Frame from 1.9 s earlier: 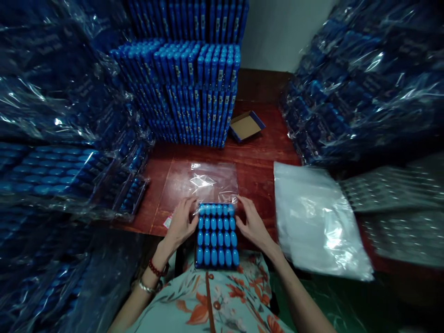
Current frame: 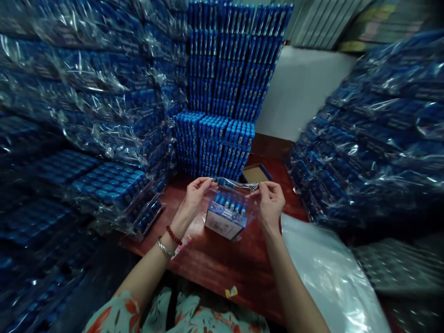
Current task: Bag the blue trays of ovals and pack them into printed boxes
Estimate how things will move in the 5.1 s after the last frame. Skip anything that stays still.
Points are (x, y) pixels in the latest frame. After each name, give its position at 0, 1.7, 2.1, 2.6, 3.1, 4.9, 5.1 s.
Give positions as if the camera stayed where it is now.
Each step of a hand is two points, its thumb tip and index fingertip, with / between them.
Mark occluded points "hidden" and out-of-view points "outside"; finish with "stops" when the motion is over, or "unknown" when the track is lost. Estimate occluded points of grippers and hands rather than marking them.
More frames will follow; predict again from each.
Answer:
boxed blue tray of ovals: (227, 215) (224, 210) (221, 212) (224, 214) (225, 215) hidden (170, 250)
clear plastic bag: (229, 203) (226, 203) (226, 207) (228, 211) (227, 214) hidden (170, 247)
thin clear peel-off strip: hidden hidden hidden (255, 249) (238, 265) hidden hidden
left hand: (212, 180)/(211, 182) (208, 174)/(214, 180) (215, 207)/(221, 213) (214, 225)/(222, 228) (208, 225)/(214, 229) unknown

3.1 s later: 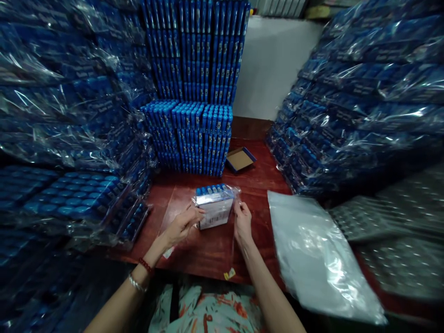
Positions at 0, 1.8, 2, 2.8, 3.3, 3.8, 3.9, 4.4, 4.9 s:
boxed blue tray of ovals: (214, 205) hidden (160, 254) outside outside stops
clear plastic bag: (216, 203) hidden (159, 252) outside outside stops
shallow blue cardboard box: (240, 160) (240, 160) (240, 160) (240, 160) (240, 160) (240, 160) (241, 158) (229, 204) (222, 201)
thin clear peel-off strip: (233, 250) hidden hidden hidden (208, 210) (215, 249) stops

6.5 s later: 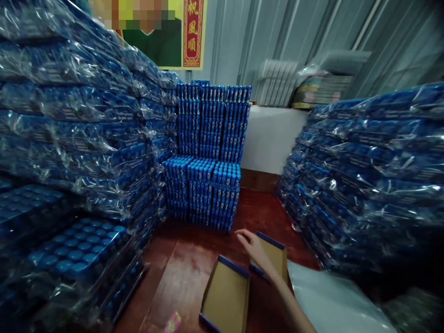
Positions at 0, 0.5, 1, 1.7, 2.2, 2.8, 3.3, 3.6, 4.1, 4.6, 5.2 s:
blue tray of ovals: (226, 173) (226, 173) (227, 174) (235, 233) (228, 292) (228, 300) (231, 300) (231, 306) stops
clear plastic bag: hidden hidden hidden hidden hidden hidden hidden hidden outside (314, 328) (278, 310)
right hand: (239, 233)/(236, 233) (248, 178)/(246, 175) (237, 159)/(234, 164) (251, 215)/(250, 212) (239, 260)/(237, 262) (261, 279)/(256, 275) outside outside outside (322, 311)/(326, 328) (294, 299)/(286, 292)

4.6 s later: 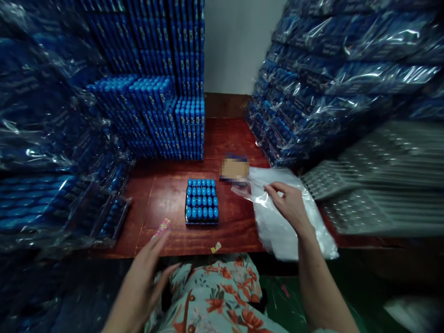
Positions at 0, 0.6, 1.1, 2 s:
clear plastic bag: (258, 196) (235, 194) (226, 187) (234, 209)
right hand: (265, 185)/(266, 194) (247, 184)/(242, 182) (230, 174)/(233, 180) (223, 191)/(225, 194)

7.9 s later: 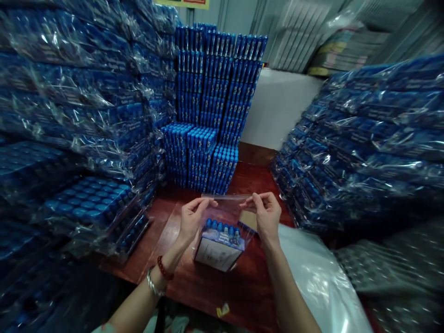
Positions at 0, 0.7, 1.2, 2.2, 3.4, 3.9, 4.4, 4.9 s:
shallow blue cardboard box: (219, 251) (216, 249) (216, 247) (223, 251) (203, 275) (181, 289) (90, 195) (90, 189)
blue tray of ovals: (222, 233) (214, 230) (218, 228) (219, 236) (203, 256) (179, 253) (86, 182) (88, 178)
clear plastic bag: (223, 229) (220, 228) (218, 229) (225, 244) (204, 263) (181, 258) (89, 186) (90, 181)
thin clear peel-off strip: hidden hidden (240, 226) hidden hidden hidden hidden (153, 169)
left hand: (208, 200)/(213, 202) (205, 196)/(210, 199) (193, 193)/(200, 196) (204, 268)/(215, 272) (189, 238)/(192, 241) (150, 254)/(143, 229) (62, 181)/(37, 178) (95, 189)/(47, 173)
right hand: (254, 194)/(256, 199) (208, 193)/(206, 190) (293, 243)/(286, 236) (249, 228)/(248, 239) (225, 247)/(224, 252) (209, 250)/(200, 222) (201, 249)/(198, 249) (154, 187)/(153, 168)

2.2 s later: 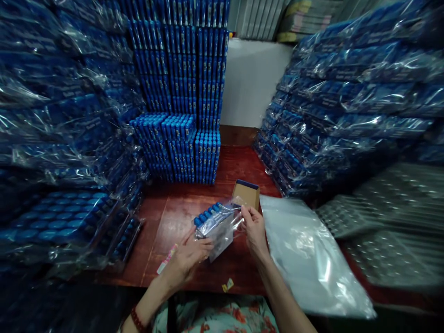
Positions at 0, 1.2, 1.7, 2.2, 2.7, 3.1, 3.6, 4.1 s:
shallow blue cardboard box: (219, 235) (204, 261) (184, 281) (61, 213) (57, 207) (55, 212) stops
blue tray of ovals: (214, 222) (202, 244) (176, 248) (53, 199) stops
clear plastic bag: (221, 228) (203, 250) (179, 253) (57, 203) (55, 198) (54, 202) stops
thin clear peel-off strip: hidden hidden hidden hidden (128, 170) (124, 206) hidden hidden
left hand: (202, 257)/(213, 257) (182, 232)/(187, 234) (138, 261)/(129, 236) (5, 206)/outside (53, 207)/outside (76, 214)/(50, 197) unknown
right hand: (239, 208)/(240, 218) (220, 231)/(220, 236) (201, 241)/(190, 214) (195, 240)/(193, 240) (134, 190)/(127, 169) (160, 208)/(157, 212) unknown

